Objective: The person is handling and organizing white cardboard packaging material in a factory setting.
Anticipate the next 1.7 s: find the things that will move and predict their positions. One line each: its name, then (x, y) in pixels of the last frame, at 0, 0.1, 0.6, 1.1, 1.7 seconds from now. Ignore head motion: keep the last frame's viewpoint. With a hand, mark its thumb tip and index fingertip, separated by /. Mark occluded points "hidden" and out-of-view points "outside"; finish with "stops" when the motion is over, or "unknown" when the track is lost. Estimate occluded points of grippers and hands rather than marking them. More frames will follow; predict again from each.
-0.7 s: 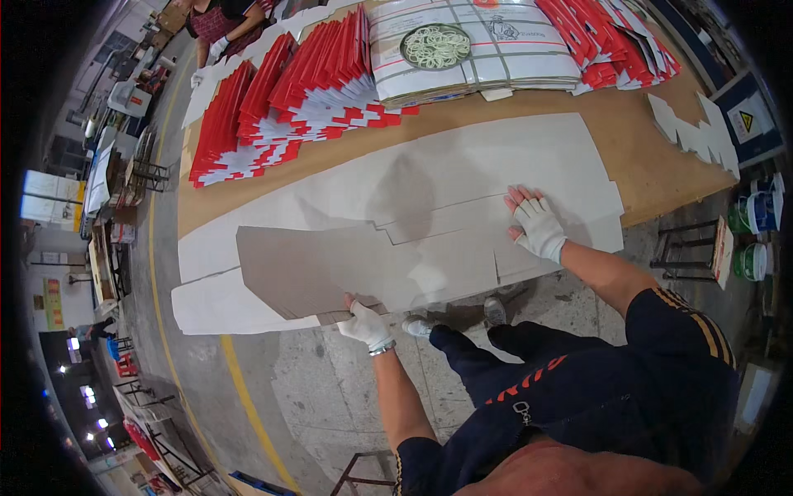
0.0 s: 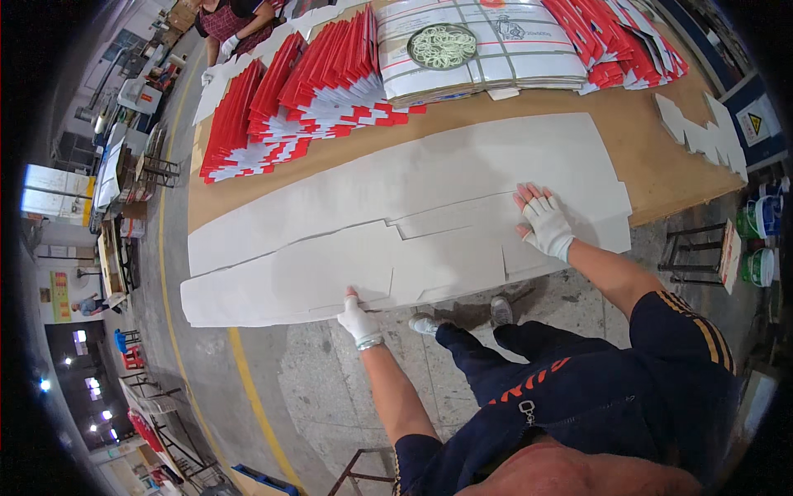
left hand: (348, 289)/(343, 283) (352, 289)/(343, 286) (356, 290)/(352, 285) (353, 290)/(350, 284) (319, 302)/(326, 288)

